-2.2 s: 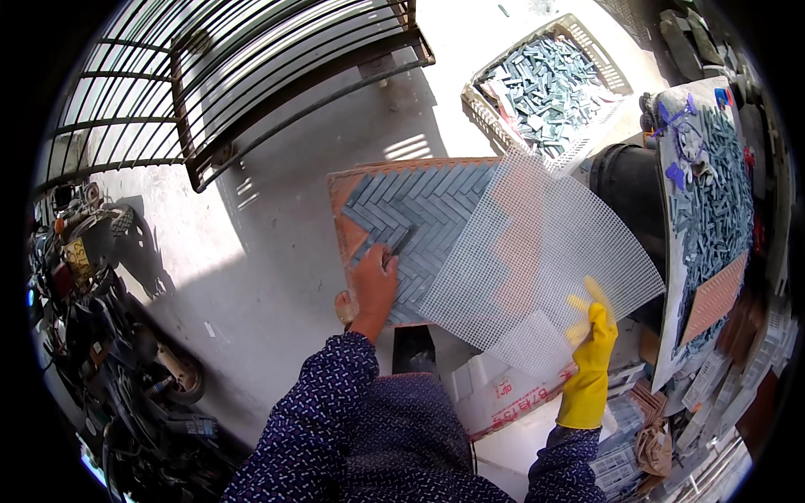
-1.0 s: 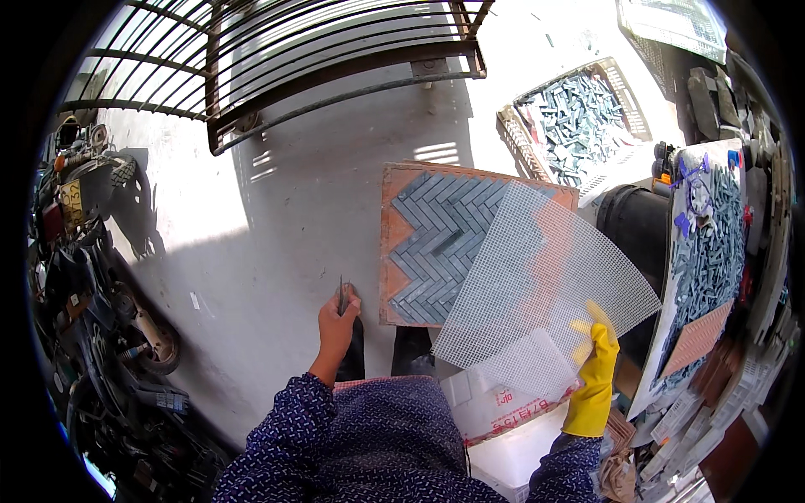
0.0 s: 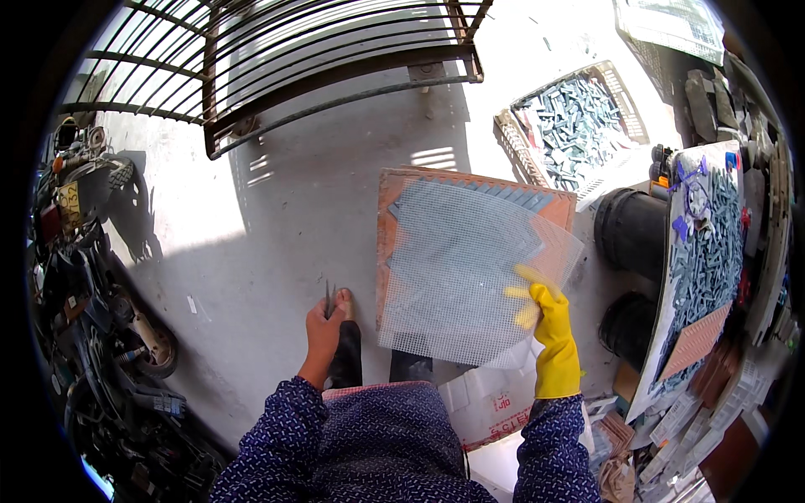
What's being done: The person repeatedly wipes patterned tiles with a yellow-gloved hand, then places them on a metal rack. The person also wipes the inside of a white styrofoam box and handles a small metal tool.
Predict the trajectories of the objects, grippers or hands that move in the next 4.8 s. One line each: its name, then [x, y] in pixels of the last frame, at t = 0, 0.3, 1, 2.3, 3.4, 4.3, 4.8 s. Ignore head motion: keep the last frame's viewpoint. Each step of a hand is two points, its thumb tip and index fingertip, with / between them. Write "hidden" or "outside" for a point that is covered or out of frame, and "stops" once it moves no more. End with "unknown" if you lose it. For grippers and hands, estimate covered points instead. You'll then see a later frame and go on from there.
metal tweezers: [330, 298] [329, 296] [323, 295] [326, 297] [314, 306] [302, 314] [286, 315]
left hand: [342, 305]/[342, 306] [343, 302]/[343, 304] [336, 301]/[335, 302] [337, 302]/[337, 305] [325, 312]/[326, 315] [316, 318]/[317, 321] [299, 320]/[299, 321]
right hand: [540, 284]/[524, 273] [540, 282]/[522, 273] [546, 280]/[531, 272] [573, 273]/[570, 264] [399, 221]/[426, 183] [400, 241]/[413, 202] [405, 220]/[419, 181]

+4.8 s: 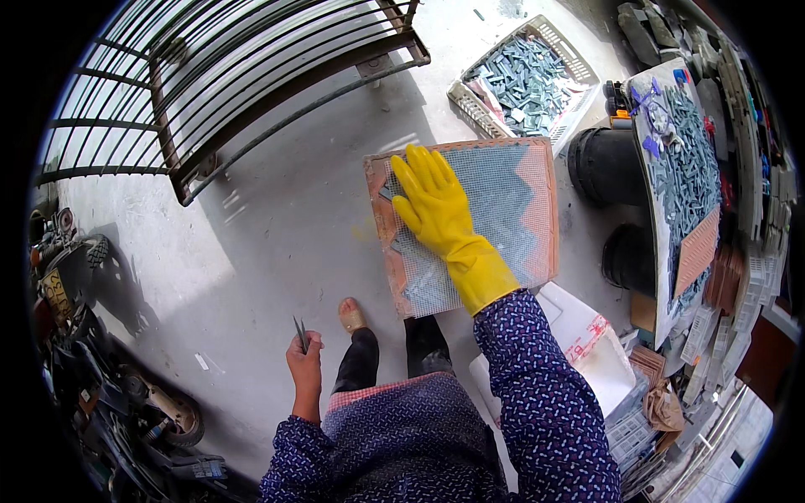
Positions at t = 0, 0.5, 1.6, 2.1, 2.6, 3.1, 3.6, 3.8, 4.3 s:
metal tweezers: [302, 334] [275, 349] [295, 346] [317, 330] [311, 331] [317, 331] [323, 286] [307, 269] hidden
left hand: [316, 336]/[317, 337] [289, 351]/[290, 353] [310, 350]/[309, 353] [334, 336]/[333, 340] [326, 335]/[326, 339] [331, 336]/[331, 338] [340, 303]/[333, 305] [324, 288]/[317, 271] [414, 308]/[414, 276]
right hand: [398, 201]/[403, 161] [385, 276]/[395, 238] [507, 242]/[535, 225] [481, 201]/[502, 168] [440, 168]/[457, 130] [410, 260]/[422, 216] [475, 232]/[516, 205] [414, 255]/[457, 231] [443, 367]/[459, 353]

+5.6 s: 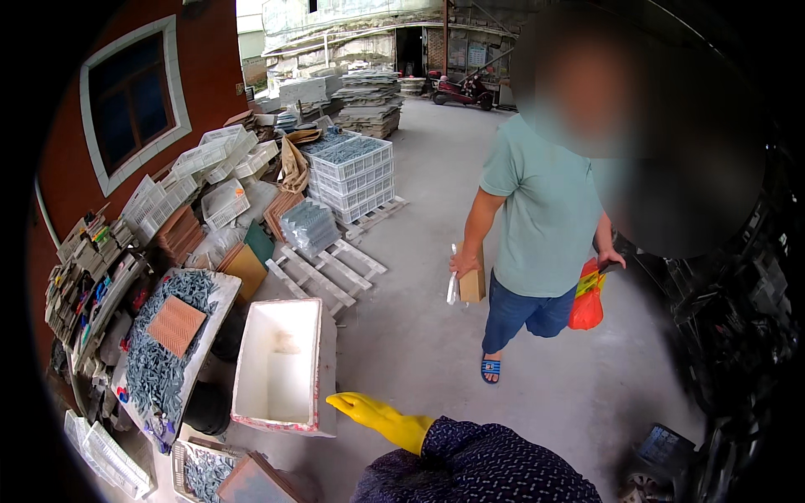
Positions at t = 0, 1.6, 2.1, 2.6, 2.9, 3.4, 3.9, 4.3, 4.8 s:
left hand: [286, 463]/[285, 464] outside outside outside outside outside outside outside outside

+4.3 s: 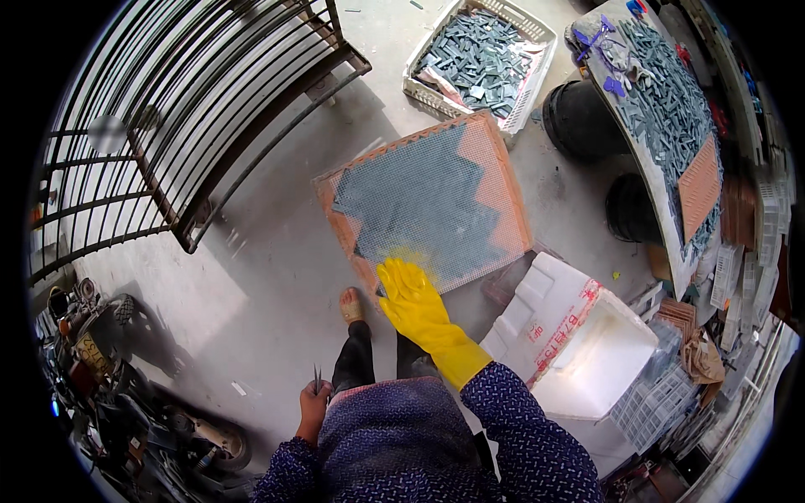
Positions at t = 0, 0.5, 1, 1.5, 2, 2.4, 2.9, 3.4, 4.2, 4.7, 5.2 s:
metal tweezers: [317, 380] [296, 383] [294, 384] [297, 383] [289, 385] [283, 375] [294, 371] [292, 374] [288, 360] [304, 358] [299, 365]
left hand: [327, 386]/[329, 389] [305, 387]/[307, 390] [302, 389]/[304, 392] [306, 386]/[307, 389] [298, 389]/[299, 391] [295, 379]/[297, 381] [303, 378]/[304, 381] [302, 378]/[303, 381] [299, 367]/[300, 369] [313, 362]/[314, 365] [309, 371]/[310, 374]
right hand: [390, 297]/[390, 267] [384, 301]/[391, 273] [401, 289]/[410, 289] [405, 283]/[404, 257] [377, 243]/[384, 211] [455, 219]/[484, 198] [370, 279]/[381, 245] [380, 291]/[397, 259] [389, 320]/[394, 300] [386, 300]/[392, 294] [410, 260]/[397, 257]

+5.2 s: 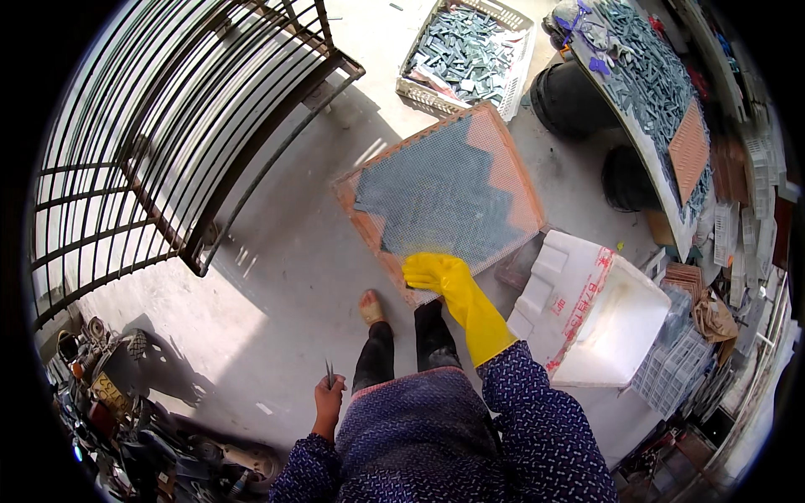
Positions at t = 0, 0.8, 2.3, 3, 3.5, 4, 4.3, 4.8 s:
white mesh sheet: [443, 200] [443, 200] [443, 200] [443, 200] [443, 200] [443, 200] [441, 206] [482, 218]
orange tray of herringbone tiles: [441, 200] [441, 200] [441, 200] [441, 200] [441, 200] [441, 200] [439, 206] [477, 219]
metal tweezers: [330, 373] [341, 377] [343, 354] [331, 290] [329, 313] [357, 271] [349, 272] hidden
left hand: [341, 378]/[342, 381] [352, 379]/[354, 381] [353, 356]/[355, 359] [348, 290]/[356, 290] [346, 313]/[353, 313] [369, 267]/[373, 264] [365, 267]/[373, 270] [443, 274]/[434, 273]
right hand: [433, 252]/[419, 252] [363, 221]/[366, 186] [413, 295]/[414, 263] [414, 302]/[423, 274] [430, 288]/[433, 286] [478, 345]/[481, 341] [492, 354]/[489, 350] [589, 329]/[570, 329]

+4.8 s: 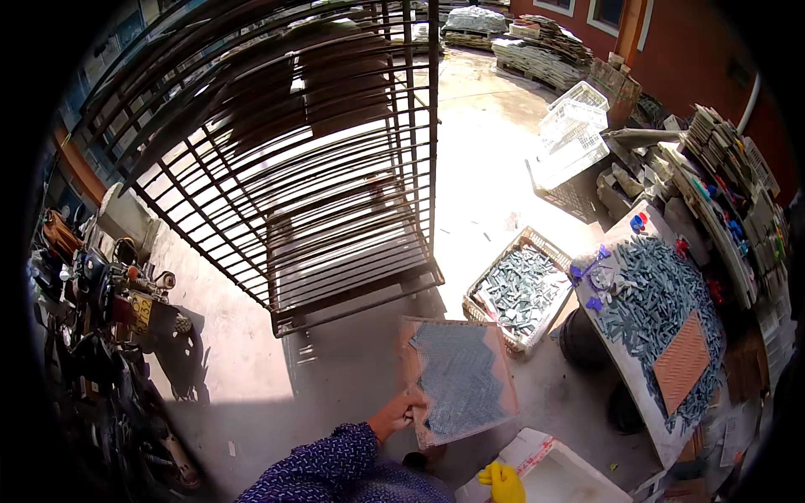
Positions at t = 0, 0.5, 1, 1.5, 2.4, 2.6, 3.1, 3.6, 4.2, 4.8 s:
white mesh sheet: [460, 381] [354, 246] [301, 142] [322, 110] [326, 85] [302, 87] hidden hidden hidden hidden
orange tray of herringbone tiles: [458, 381] [353, 250] [301, 148] [323, 113] [326, 88] [302, 90] hidden hidden hidden hidden
metal tweezers: hidden hidden hidden hidden hidden hidden [316, 155] [523, 496] [531, 488] [526, 502]
left hand: [424, 399]/[420, 396] [306, 344]/[306, 365] [285, 226]/[285, 243] [324, 118]/[322, 125] [307, 91]/[315, 93] [281, 95]/[290, 95] [309, 158]/[335, 164] [521, 497]/[514, 495] [530, 490]/[525, 487] [524, 502]/[519, 500]
right hand: [506, 470]/[495, 472] [530, 446]/[526, 446] [526, 435]/[526, 434] [520, 436]/[520, 439] [485, 461]/[482, 463] [467, 457]/[465, 458] [463, 486]/[468, 480] outside outside outside

